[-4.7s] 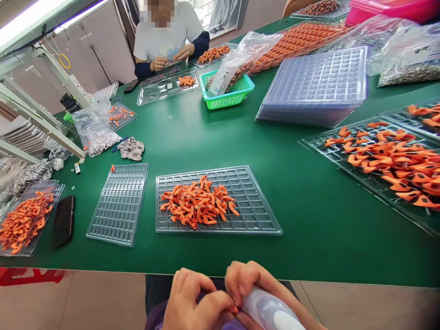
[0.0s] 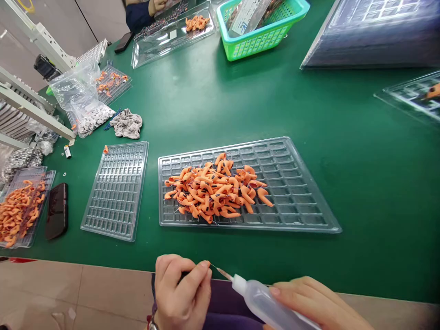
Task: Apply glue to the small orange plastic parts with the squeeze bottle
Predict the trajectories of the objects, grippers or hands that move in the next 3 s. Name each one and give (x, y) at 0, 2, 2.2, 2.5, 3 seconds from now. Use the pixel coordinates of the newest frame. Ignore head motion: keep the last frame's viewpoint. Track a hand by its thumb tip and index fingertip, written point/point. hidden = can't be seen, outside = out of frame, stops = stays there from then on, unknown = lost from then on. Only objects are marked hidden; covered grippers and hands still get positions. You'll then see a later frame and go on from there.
small orange plastic part: hidden (243, 315) (244, 316) (226, 307) (220, 291)
left hand: (199, 267)/(209, 264) (232, 320)/(239, 315) (234, 323)/(238, 314) (223, 316)/(226, 307) (227, 297)/(222, 290)

